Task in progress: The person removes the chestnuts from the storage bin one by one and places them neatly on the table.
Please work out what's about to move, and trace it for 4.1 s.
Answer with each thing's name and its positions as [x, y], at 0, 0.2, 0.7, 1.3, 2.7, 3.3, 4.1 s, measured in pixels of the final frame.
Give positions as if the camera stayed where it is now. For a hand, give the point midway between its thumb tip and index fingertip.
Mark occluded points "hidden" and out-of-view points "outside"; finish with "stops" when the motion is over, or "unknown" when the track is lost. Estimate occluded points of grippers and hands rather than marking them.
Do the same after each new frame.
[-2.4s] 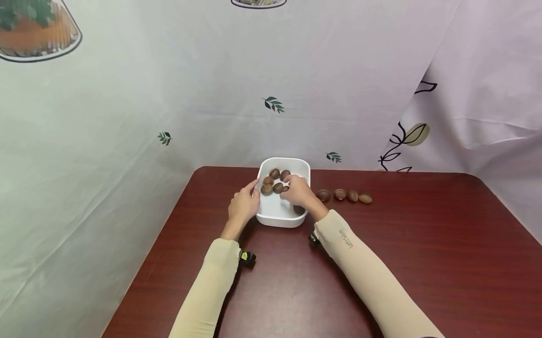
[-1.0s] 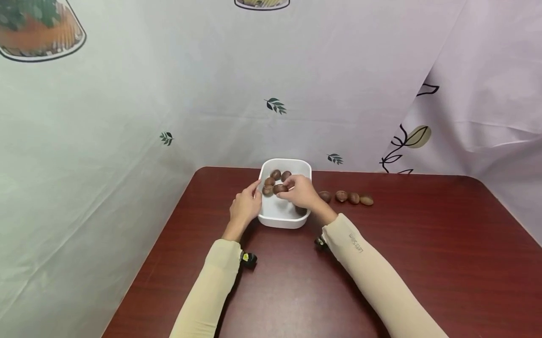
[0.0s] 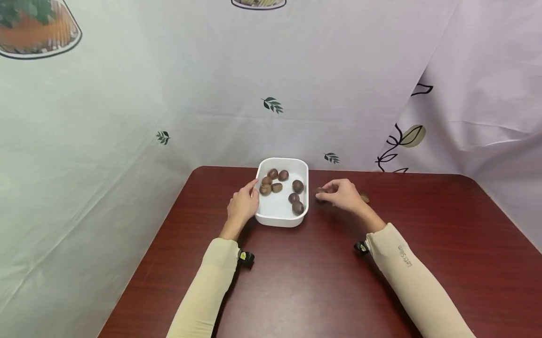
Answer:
brown chestnut: [322, 192] [323, 200] [323, 206] stops
right hand: [318, 195] [319, 203] [321, 208] [323, 206] [280, 202] [279, 208] [275, 208]

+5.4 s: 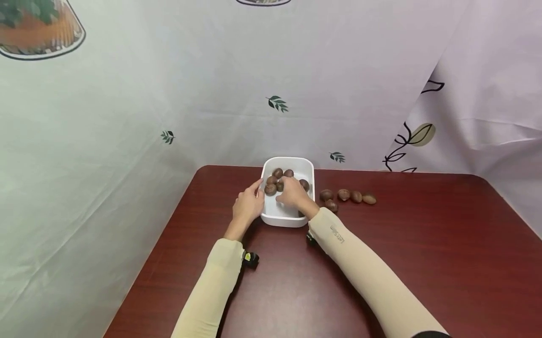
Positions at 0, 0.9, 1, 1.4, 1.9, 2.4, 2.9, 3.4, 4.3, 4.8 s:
brown chestnut: [280, 187] [279, 192] [282, 191] [301, 191] [330, 194] [347, 201] [348, 205] stops
brown chestnut: [270, 190] [269, 199] [272, 197] [278, 200] stops
right hand: [275, 193] [273, 194] [276, 194] [295, 193] [327, 196] [344, 204] [346, 207] [338, 201] [284, 197] [271, 199]

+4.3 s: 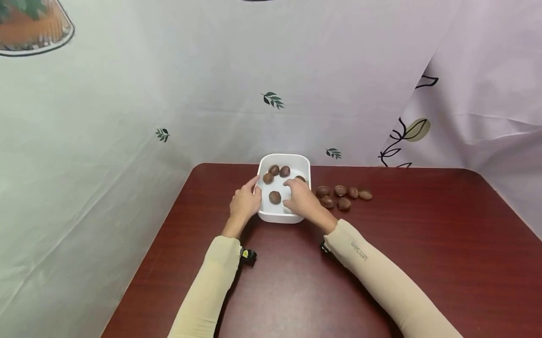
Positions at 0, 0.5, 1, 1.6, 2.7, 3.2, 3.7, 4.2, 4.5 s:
brown chestnut: [274, 197] [273, 196] [271, 197] [279, 193] [350, 195] [358, 199] [359, 203] stops
right hand: [281, 194] [267, 196] [266, 198] [274, 194] [348, 197] [356, 199] [356, 205] [357, 206] [355, 199]

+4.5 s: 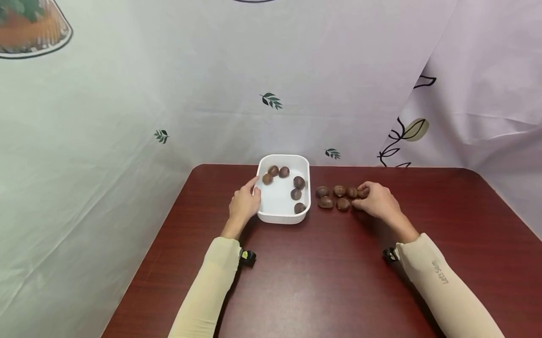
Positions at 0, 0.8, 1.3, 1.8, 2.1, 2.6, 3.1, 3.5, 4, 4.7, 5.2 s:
brown chestnut: [300, 208] [300, 208] hidden hidden hidden hidden hidden [277, 210] [275, 209] [276, 204] [276, 203]
right hand: [354, 199] [300, 189] [277, 193] [277, 193] [280, 194] [280, 194] [278, 203] [272, 211] [270, 213] [269, 209] [270, 207]

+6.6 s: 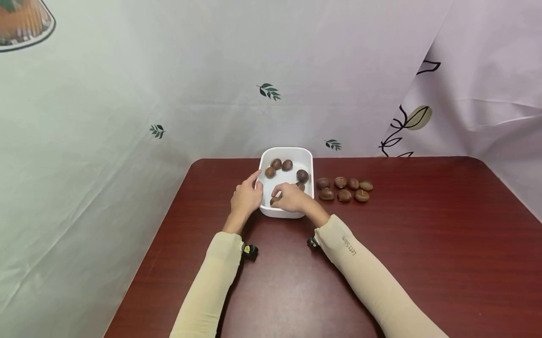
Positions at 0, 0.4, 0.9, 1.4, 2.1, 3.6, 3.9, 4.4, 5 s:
brown chestnut: [275, 200] [276, 199] [275, 199] [275, 200] [274, 197] [330, 199] [328, 203] [327, 207] [329, 207]
right hand: [268, 203] [268, 202] [269, 202] [268, 202] [268, 200] [326, 201] [326, 205] [326, 208] [324, 194]

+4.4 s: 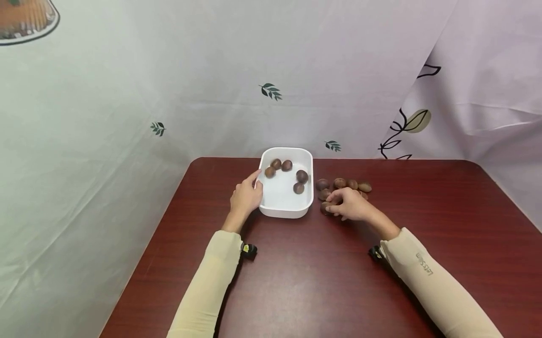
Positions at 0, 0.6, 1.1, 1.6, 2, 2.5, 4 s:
brown chestnut: [298, 188] [298, 188] [298, 188] [293, 189] [289, 189] [285, 190] [349, 199]
right hand: [325, 209] [324, 194] [296, 182] [284, 184] [281, 190] [282, 196] [340, 206]

